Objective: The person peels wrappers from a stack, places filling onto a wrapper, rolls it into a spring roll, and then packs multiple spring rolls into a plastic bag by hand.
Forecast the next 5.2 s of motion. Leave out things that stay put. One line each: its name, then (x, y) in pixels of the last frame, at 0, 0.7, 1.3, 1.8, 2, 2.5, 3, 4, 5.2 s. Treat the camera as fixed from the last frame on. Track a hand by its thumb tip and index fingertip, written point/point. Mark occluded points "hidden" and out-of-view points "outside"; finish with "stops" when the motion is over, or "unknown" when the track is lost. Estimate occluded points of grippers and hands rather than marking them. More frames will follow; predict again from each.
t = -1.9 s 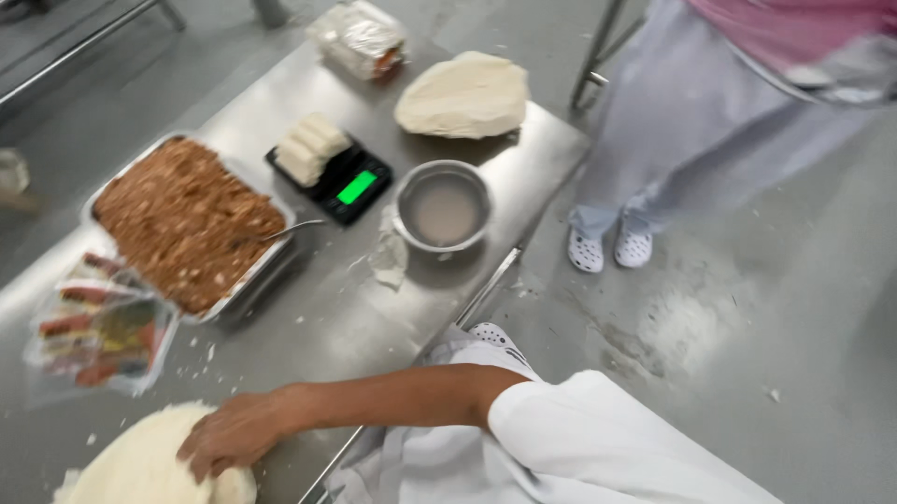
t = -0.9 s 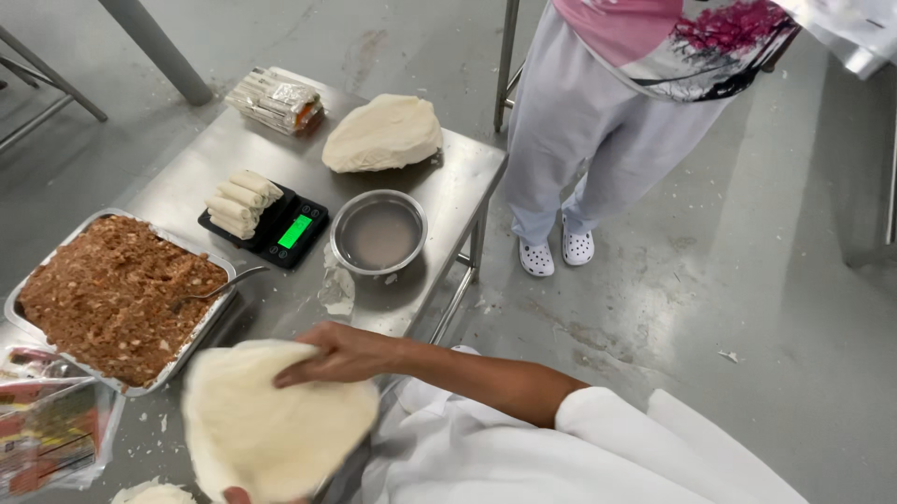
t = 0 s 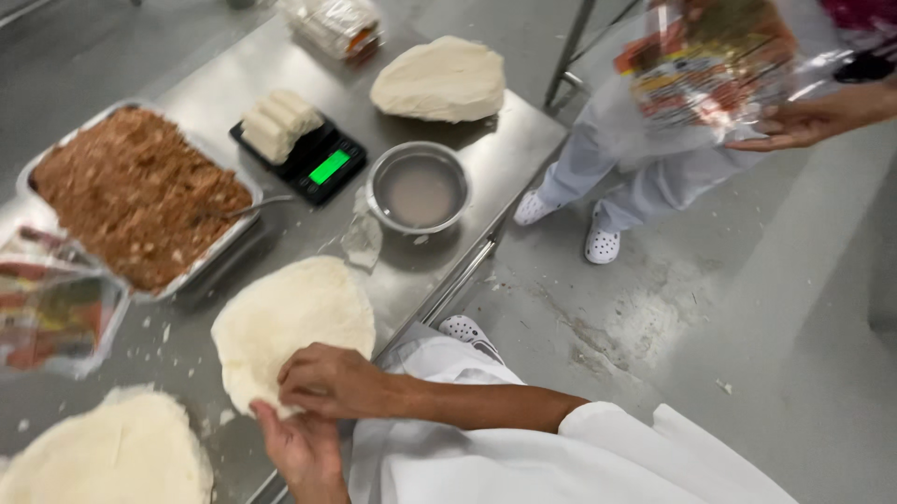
thin stack of round wrappers: (292, 333) (279, 336) (275, 316) (300, 307) (301, 309) (300, 314) (292, 316) (279, 360) (272, 381)
left hand: (253, 401)/(289, 361) (267, 382)/(272, 364) (198, 387)/(238, 335) (296, 366)/(274, 349) (296, 366)/(276, 349) (286, 364)/(261, 351) (281, 372)/(256, 356) (248, 384)/(225, 361) (221, 406)/(204, 356)
right hand: (286, 405)/(282, 392) (265, 342)/(258, 332) (210, 300)/(218, 305) (297, 373)/(293, 355) (301, 363)/(301, 358) (301, 344)/(299, 342) (308, 321)/(306, 322) (280, 350)/(260, 340) (240, 343)/(234, 329)

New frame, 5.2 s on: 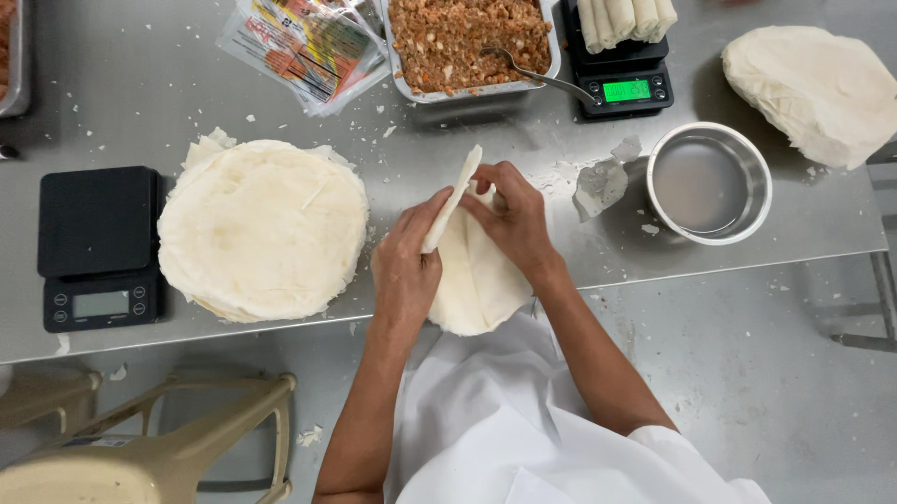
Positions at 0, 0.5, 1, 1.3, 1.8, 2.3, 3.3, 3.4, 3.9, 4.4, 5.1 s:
thin stack of round wrappers: (472, 252) (470, 258) (456, 241) (440, 243) (345, 223) (266, 232) stops
single wrapper made into a spring roll: hidden hidden (493, 254) (478, 252) (460, 222) (497, 218) (478, 209) stops
metal fork: (541, 77) (541, 77) (541, 77) (541, 77) (541, 77) (541, 77) (546, 57) (562, 41) (575, 65) (542, 221) (544, 62)
left hand: (423, 239)/(452, 190) (421, 239)/(441, 189) (407, 221)/(406, 187) (395, 222)/(392, 188) (305, 227)/(298, 216) (372, 222)/(242, 177) (506, 267)/(493, 263) (506, 274)/(495, 266) (492, 260)/(449, 196) (489, 254)/(447, 191) (468, 271)/(471, 269)
right hand: (464, 196)/(476, 182) (473, 199)/(486, 182) (495, 187)/(516, 173) (453, 196)/(466, 193) (468, 171)/(487, 180) (490, 190)/(491, 199) (571, 61)/(557, 59) (592, 44)/(573, 39) (593, 74)/(571, 62) (581, 225)/(554, 223) (568, 73)/(549, 62)

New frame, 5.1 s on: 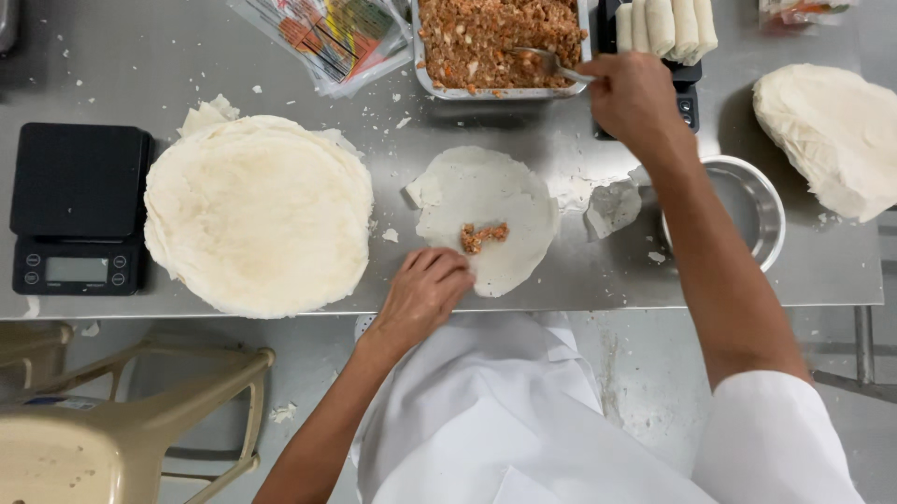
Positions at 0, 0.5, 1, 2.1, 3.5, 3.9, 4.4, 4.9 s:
single wrapper made into a spring roll: (485, 220) (479, 204) (489, 195) (475, 215) (477, 221) (477, 217) (478, 212) (476, 206)
left hand: (467, 281)/(470, 279) (472, 238)/(477, 208) (501, 242)/(505, 223) (501, 263)/(485, 236) (473, 264)/(483, 223) (466, 224)/(473, 216) (467, 215)/(468, 214) (468, 213)/(466, 203)
right hand: (595, 88)/(577, 73) (491, 243)/(481, 232) (546, 230)/(553, 219) (742, 241)/(720, 214) (496, 256)/(490, 237) (492, 227)/(486, 220) (487, 214)/(478, 208) (480, 212)/(478, 199)

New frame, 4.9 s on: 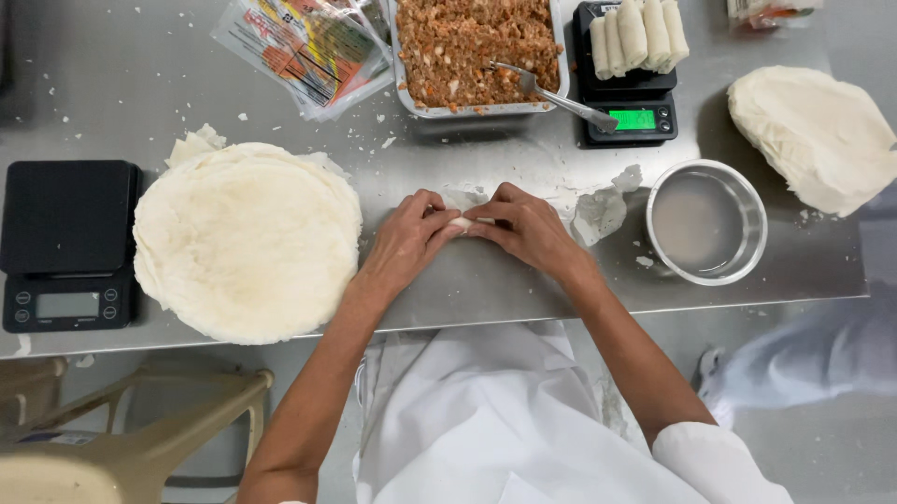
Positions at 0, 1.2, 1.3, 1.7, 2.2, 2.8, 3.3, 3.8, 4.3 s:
single wrapper made into a spring roll: (467, 221) (475, 232) (482, 235) (562, 189) (667, 75) (672, 98) (744, 258) stops
left hand: (460, 229)/(457, 219) (459, 239)/(467, 208) (473, 241)/(484, 221) (606, 141)/(601, 118) (654, 39)/outside (734, 94)/outside outside outside outside
right hand: (471, 227)/(468, 215) (476, 246)/(469, 221) (488, 252)/(485, 220) (598, 194)/(596, 181) (708, 37)/(727, 6) (753, 16)/(713, 22) (769, 240)/(791, 232) (847, 246)/(813, 234) (853, 244)/(818, 235)

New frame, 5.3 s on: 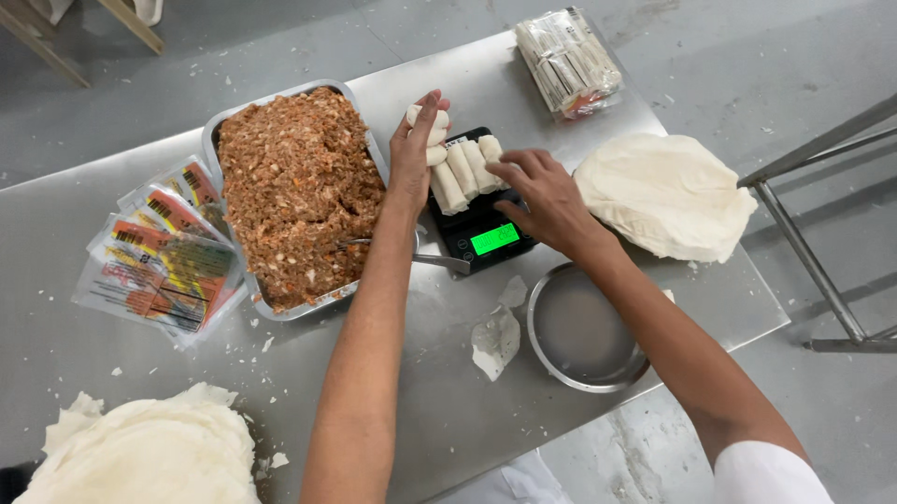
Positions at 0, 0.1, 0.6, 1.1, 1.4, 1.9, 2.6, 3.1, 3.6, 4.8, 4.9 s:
printed clear plastic bag: (154, 277) (154, 277) (154, 277) (154, 277) (154, 277) (154, 277) (154, 277) (168, 270) (224, 332) (330, 424) (370, 397)
small bunch of spring rolls: (430, 133) (427, 134) (471, 154) (468, 165) stops
spring roll: (492, 154) (489, 150) (579, 140) (692, 328) (647, 233) (542, 165) hidden hidden hidden hidden hidden
left hand: (437, 97)/(438, 92) (426, 97)/(433, 91) (493, 144)/(481, 114) (423, 110)/(435, 86) (401, 120)/(411, 113) (424, 147)/(428, 137) (129, 293)/(124, 288) (205, 301)/(194, 297) (246, 384)/(249, 380) (420, 476)/(419, 456) (451, 491)/(459, 478)
right hand: (502, 200)/(492, 169) (491, 195)/(476, 161) (605, 99)/(577, 116) (671, 328)/(684, 310) (614, 241)/(634, 209) (534, 156)/(535, 150) (685, 310)/(676, 298) (713, 316)/(689, 303) (531, 344)/(508, 341) (355, 480)/(343, 425) (377, 396)/(370, 331)

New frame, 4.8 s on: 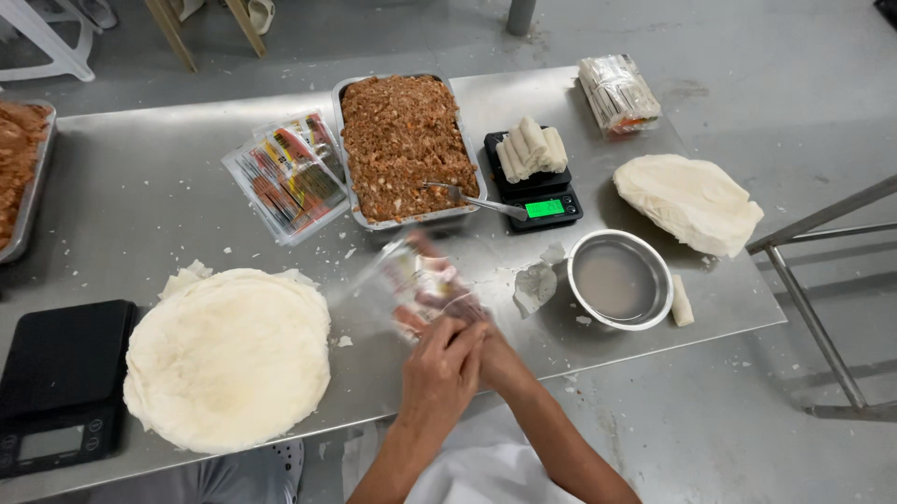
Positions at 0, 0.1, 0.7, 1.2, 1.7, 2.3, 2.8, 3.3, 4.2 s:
printed clear plastic bag: (418, 287) (447, 280) (436, 302) stops
small bunch of spring rolls: (530, 148) (530, 148) (530, 148) (537, 149) (546, 142) (536, 157) (536, 172) (499, 190) (526, 177)
spring roll: hidden hidden hidden hidden hidden (610, 138) (610, 138) (610, 138) (545, 159)
left hand: (480, 340)/(483, 321) (504, 354)/(513, 341) (395, 272)/(389, 255) (529, 139)/(522, 133) (541, 138)/(538, 124) (510, 149)/(502, 138) (521, 173)/(526, 161) (518, 188)/(515, 172) (541, 170)/(539, 171)
right hand: (435, 321)/(428, 288) (456, 275)/(450, 238) (543, 295)/(524, 294) (539, 136)/(544, 132) (554, 133)/(559, 121) (554, 169)/(564, 150) (550, 168)/(565, 146) (518, 199)/(525, 162) (536, 178)/(546, 151)

